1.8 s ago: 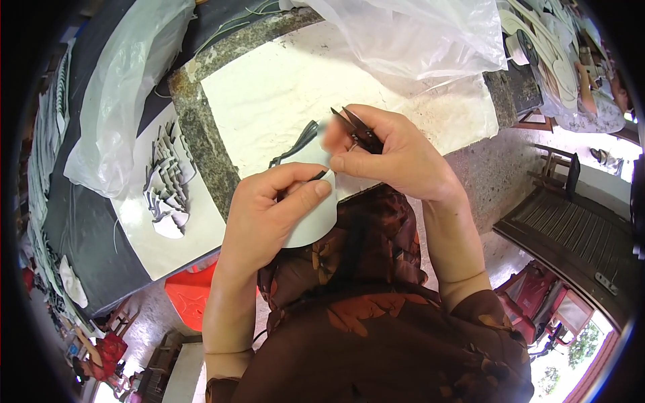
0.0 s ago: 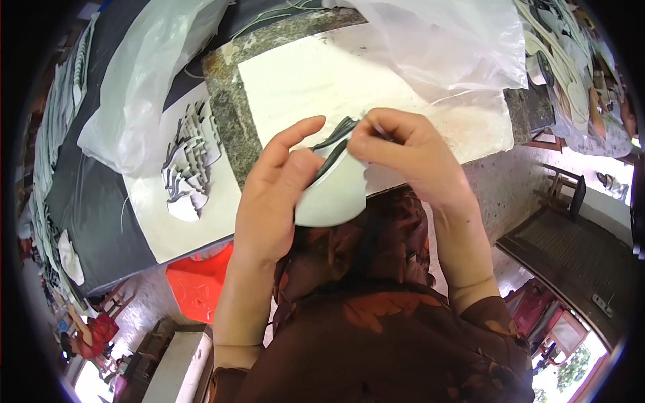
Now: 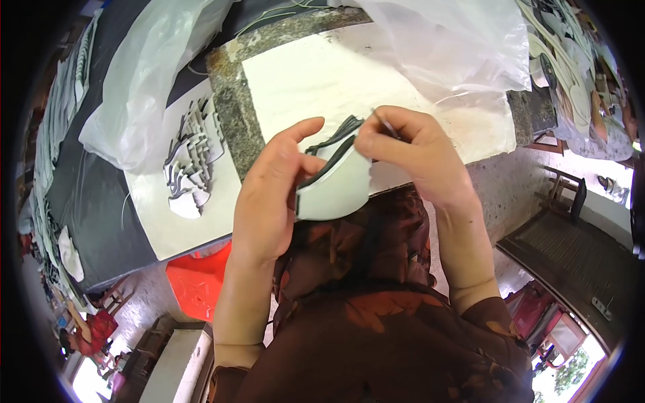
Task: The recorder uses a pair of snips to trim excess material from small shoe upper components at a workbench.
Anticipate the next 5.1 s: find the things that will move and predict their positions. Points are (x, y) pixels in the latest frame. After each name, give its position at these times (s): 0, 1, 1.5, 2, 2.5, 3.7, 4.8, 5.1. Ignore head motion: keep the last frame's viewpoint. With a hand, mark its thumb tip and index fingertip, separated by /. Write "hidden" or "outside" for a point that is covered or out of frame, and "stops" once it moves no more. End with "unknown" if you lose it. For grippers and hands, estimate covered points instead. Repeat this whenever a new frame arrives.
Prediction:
black thread snips: (386, 124) (369, 170) (361, 191) (351, 230) (383, 189) (361, 149) (366, 145) (364, 137)
pale shoe upper piece with dark trim: (336, 185) (197, 186) stops
thin white tape strip: hidden (428, 117) (437, 124) (440, 139) (434, 124) (450, 112) stops
left hand: (295, 143)/(316, 128) (180, 216)/(157, 198) (205, 201)/(159, 162) (332, 188)/(334, 180) (328, 203)/(324, 188) (324, 195)/(332, 180) (327, 190)/(332, 159) (328, 191)/(335, 160)
right hand: (358, 143)/(363, 150) (349, 177)/(343, 178) (347, 196)/(338, 196) (356, 234)/(339, 223) (349, 199)/(350, 193) (348, 152)/(354, 153) (355, 148)/(360, 142) (359, 142)/(362, 135)

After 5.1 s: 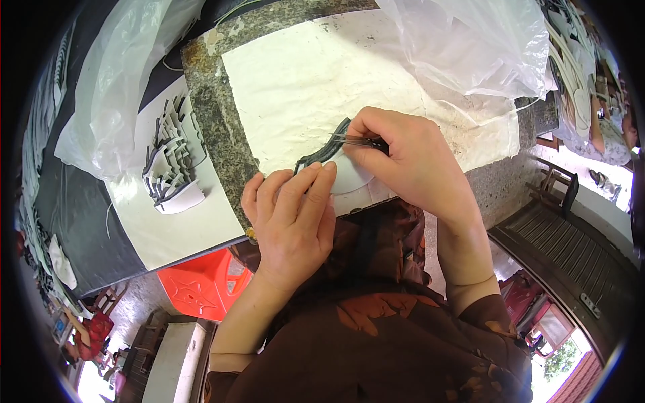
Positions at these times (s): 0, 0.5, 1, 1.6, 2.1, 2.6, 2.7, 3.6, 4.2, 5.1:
black thread snips: (365, 142) (364, 128) (368, 113) (372, 109) (367, 116) (395, 116) (404, 120) (364, 149) (360, 150) (373, 215)
pale shoe upper piece with dark trim: (343, 171) (343, 171) (343, 171) (343, 171) (343, 171) (348, 168) (349, 169) (335, 207) (346, 210) (174, 211)
thin white tape strip: (465, 116) (466, 111) (470, 103) (476, 104) (473, 107) (482, 106) (486, 108) (472, 111) (469, 115) (457, 137)
left hand: (323, 199)/(331, 167) (325, 200)/(334, 162) (339, 186)/(342, 154) (341, 184)/(347, 147) (338, 185)/(347, 141) (343, 190)/(323, 149) (342, 189)/(321, 144) (334, 165)/(337, 155) (345, 171)/(350, 149) (280, 207)/(278, 168)
right hand: (358, 148)/(362, 139) (357, 135)/(365, 126) (361, 120)/(369, 116) (362, 115)/(370, 115) (363, 118)/(370, 114) (371, 135)/(376, 132) (373, 140)/(376, 137) (377, 159)/(359, 141) (375, 144)/(362, 164) (372, 215)/(352, 207)

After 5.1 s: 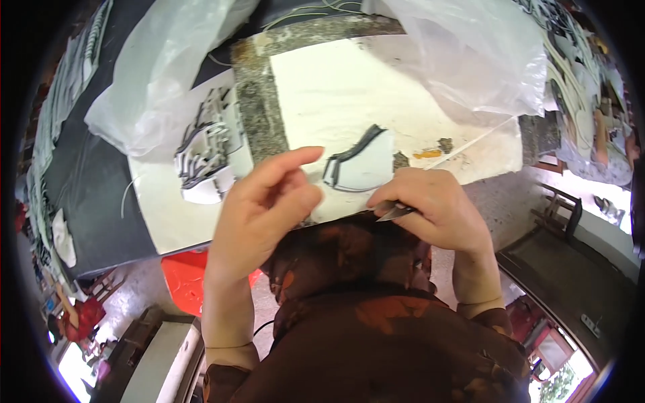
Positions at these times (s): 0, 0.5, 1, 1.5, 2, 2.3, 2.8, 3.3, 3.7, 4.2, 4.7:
black thread snips: (395, 210) (406, 208) (395, 184) (363, 144) hidden hidden hidden hidden (376, 122) (378, 122) (384, 122)
thin white tape strip: (469, 144) (472, 150) (464, 134) (482, 122) (492, 115) (490, 106) (484, 103) (489, 117) (484, 117) (484, 113) (508, 131)
left hand: (317, 191)/(317, 159) (363, 203)/(359, 203) (343, 211)/(351, 186) (346, 202)/(332, 153) (336, 180)/(340, 126) (336, 172)/(346, 123) (336, 183)/(312, 122) (322, 173)/(306, 125) (324, 171)/(309, 126) (324, 177)/(307, 129) (319, 174)/(306, 131)
right hand: (393, 211)/(377, 201) (386, 219)/(386, 201) (369, 197)/(373, 190) (348, 152)/(353, 151) (366, 131)/(363, 133) (362, 125)/(357, 125) (358, 130)/(352, 127) (364, 136)/(360, 133) (362, 135)/(357, 131) (364, 137)/(359, 133) (368, 131)/(364, 132)

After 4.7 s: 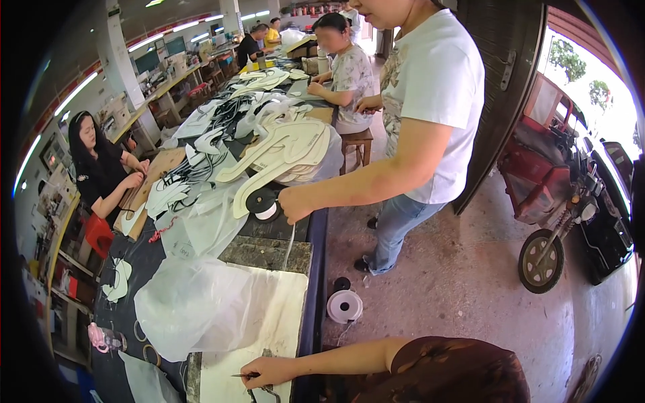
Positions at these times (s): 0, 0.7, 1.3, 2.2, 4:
black thread snips: (249, 375) (271, 386) (281, 366) (273, 367) (270, 368)
thin white tape strip: (282, 272) (281, 291) (277, 326) (282, 312) (262, 331)
left hand: outside/(252, 402) outside outside outside/(257, 400) outside
right hand: (248, 388)/(253, 386) (268, 399)/(268, 396) (280, 379)/(282, 376) (267, 378)/(270, 377) (265, 378)/(271, 378)

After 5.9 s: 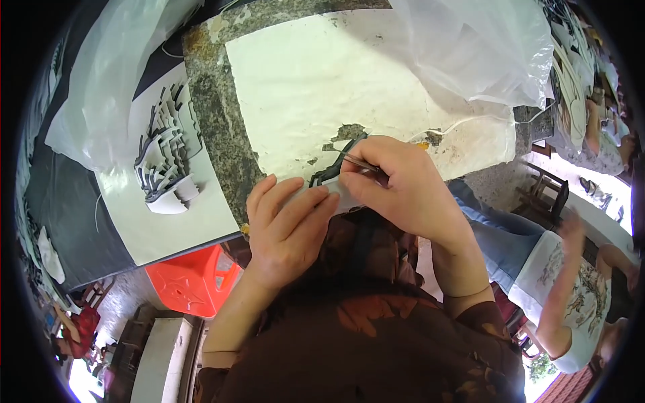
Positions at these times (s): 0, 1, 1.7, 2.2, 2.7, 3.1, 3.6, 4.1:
black thread snips: (367, 167) (355, 171) (369, 152) (381, 141) (384, 125) (385, 118) (381, 127) (398, 149)
pale shoe upper piece with dark trim: (339, 189) (339, 189) (339, 189) (339, 189) (339, 189) (339, 189) (339, 189) (369, 180)
thin white tape strip: (464, 122) (466, 123) (474, 122) (477, 113) (478, 108) (481, 109) (480, 113) (487, 126)
left hand: (320, 215)/(332, 199) (320, 213)/(332, 196) (323, 210)/(335, 178) (329, 212)/(343, 175) (336, 209)/(357, 164) (332, 204)/(365, 153) (333, 204)/(365, 152) (346, 204)/(341, 164)
right hand: (351, 176)/(353, 170) (349, 177)/(354, 171) (361, 161)/(371, 154) (370, 149)/(378, 142) (374, 133)/(381, 128) (375, 125)/(382, 123) (372, 136)/(377, 124) (381, 166)/(382, 144)

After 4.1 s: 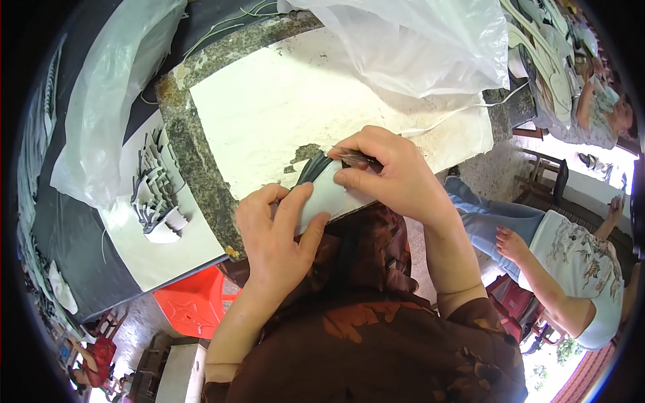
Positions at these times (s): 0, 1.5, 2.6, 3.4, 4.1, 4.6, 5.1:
black thread snips: (358, 159) (325, 167) (363, 175) (354, 250) (323, 183) (322, 178) (318, 180)
pale shoe upper piece with dark trim: (324, 194) (315, 224) (159, 239) stops
thin white tape strip: (445, 119) (439, 118) (433, 129) (433, 156) (410, 129) stops
left hand: (319, 219)/(304, 182) (311, 185)/(317, 165) (205, 244)/(198, 223) (316, 229)/(315, 230) (309, 232)/(308, 210) stops
right hand: (342, 179)/(342, 157) (336, 169)/(325, 173) (347, 196)/(331, 179) (343, 260)/(323, 248) (310, 194)/(317, 187) (311, 186)/(319, 178) (310, 187)/(318, 180)

